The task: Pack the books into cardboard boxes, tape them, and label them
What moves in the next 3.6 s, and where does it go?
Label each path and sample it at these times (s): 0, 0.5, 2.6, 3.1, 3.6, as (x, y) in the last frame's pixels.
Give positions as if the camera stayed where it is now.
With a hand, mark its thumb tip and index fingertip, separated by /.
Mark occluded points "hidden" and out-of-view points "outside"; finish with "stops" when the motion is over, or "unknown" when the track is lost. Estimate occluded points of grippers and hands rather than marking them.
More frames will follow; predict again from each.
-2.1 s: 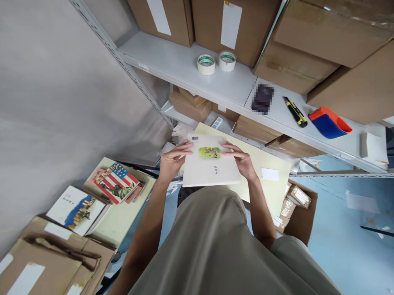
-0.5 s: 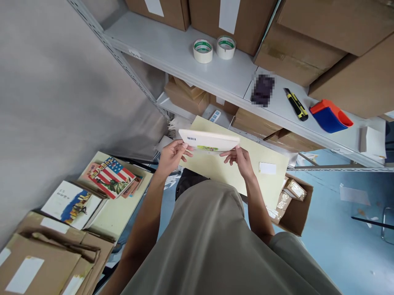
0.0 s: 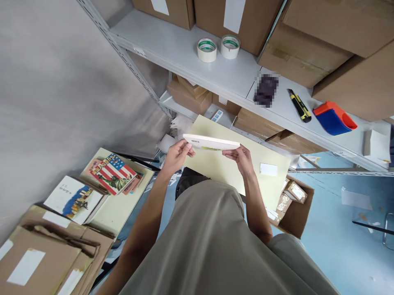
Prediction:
white picture book with green illustration: (211, 143) (211, 143) (182, 147) (204, 148) (203, 138)
left hand: (193, 143)/(193, 148) (194, 144)/(194, 132) (193, 143)/(195, 141) (189, 148)/(189, 148) (191, 144)/(194, 141)
right hand: (234, 143)/(230, 149) (230, 149)/(229, 145) (194, 163)/(189, 160) (217, 149)/(217, 152) (211, 140)/(213, 148)

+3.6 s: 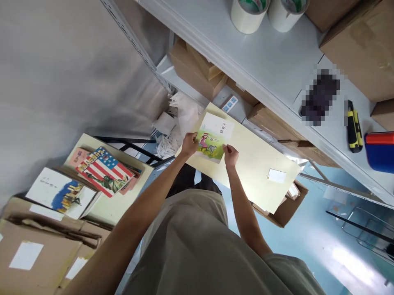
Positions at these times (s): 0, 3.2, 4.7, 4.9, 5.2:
white translucent foam wrap sheet: (188, 115) (169, 116) (174, 140) (229, 154) (236, 162)
right hand: (224, 143)/(224, 150) (168, 113)/(174, 115) (217, 109)/(228, 111) (271, 147)/(270, 144) (300, 164)/(290, 160)

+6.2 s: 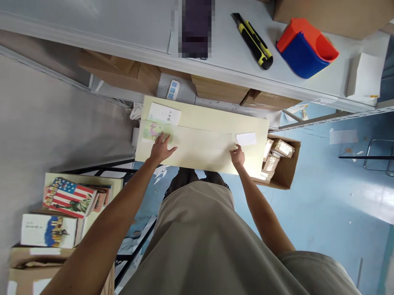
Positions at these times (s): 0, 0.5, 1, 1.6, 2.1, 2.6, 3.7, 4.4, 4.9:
white picture book with green illustration: (161, 123) (161, 123) (161, 123) (161, 125) (163, 123) (156, 91) (197, 144) stops
white translucent foam wrap sheet: (190, 147) (187, 145) (189, 147) (184, 146) (185, 147) (187, 148) (183, 145) (184, 144) (179, 142)
left hand: (180, 148)/(172, 137) (174, 151)/(170, 140) (164, 150)/(169, 142) (158, 122)/(153, 113) (157, 115)/(154, 113) (151, 95)/(149, 94) (188, 136)/(186, 136) stops
right hand: (232, 151)/(235, 146) (224, 150)/(224, 150) (170, 148)/(170, 154) (168, 150)/(173, 155) (164, 148)/(172, 155) (167, 146)/(173, 154) (209, 151)/(207, 151) (230, 155)/(230, 157) (211, 155)/(211, 157)

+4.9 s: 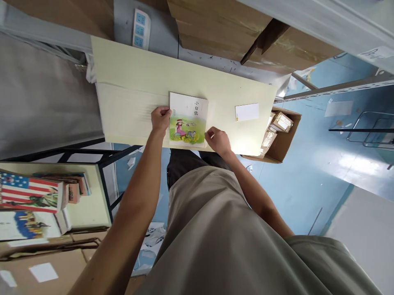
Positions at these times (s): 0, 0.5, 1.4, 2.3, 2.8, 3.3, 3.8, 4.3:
white picture book with green illustration: (188, 119) (189, 118) (189, 118) (170, 119) (144, 115) (149, 118) stops
white translucent foam wrap sheet: (161, 117) (172, 119) (175, 117) (158, 116) (142, 114) (150, 117) stops
left hand: (171, 110)/(169, 108) (184, 118)/(180, 122) (188, 122)/(185, 120) (170, 137)/(166, 135) (145, 137)/(147, 138) (147, 140)/(149, 146) (128, 115)/(131, 111) (134, 114)/(133, 109)
right hand: (206, 134)/(205, 136) (183, 129)/(182, 131) (196, 115)/(199, 117) (174, 112)/(173, 104) (135, 98)/(134, 83) (142, 100)/(138, 84) (165, 123)/(171, 120) (161, 118)/(167, 117)

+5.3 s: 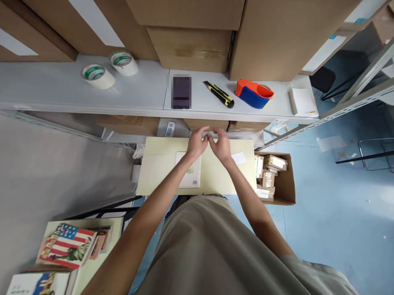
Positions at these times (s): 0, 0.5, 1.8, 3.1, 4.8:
yellow and black utility knife: (220, 94) (215, 89) (187, 164) (177, 161) (169, 188)
left hand: (206, 135)/(210, 128) (210, 103)/(214, 92) (178, 177)/(179, 166) (174, 172)/(178, 158) (178, 172)/(179, 158)
right hand: (209, 135)/(209, 130) (214, 91)/(216, 88) (186, 169)/(188, 164) (176, 168)/(179, 156) (171, 194)/(172, 187)

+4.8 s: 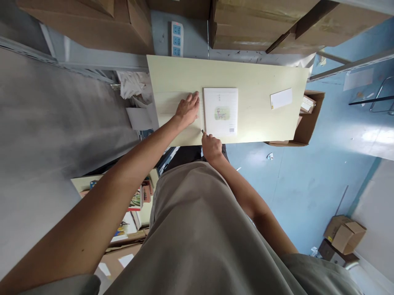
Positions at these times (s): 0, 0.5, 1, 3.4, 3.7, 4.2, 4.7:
white picture book with green illustration: (221, 112) (221, 112) (221, 113) (240, 98) (241, 92) (236, 93) (233, 87)
white translucent foam wrap sheet: (219, 114) (219, 114) (227, 116) (252, 99) (254, 90) (246, 92) (245, 87)
yellow and black utility knife: (205, 136) (212, 139) (257, 113) outside stops
left hand: (206, 115)/(203, 95) (206, 115)/(203, 95) (216, 126)/(219, 108) unknown
right hand: (209, 142)/(205, 134) (215, 146)/(211, 140) (253, 123)/(258, 105) (264, 101)/(252, 99) (274, 93)/(263, 92) (260, 93)/(258, 87) unknown

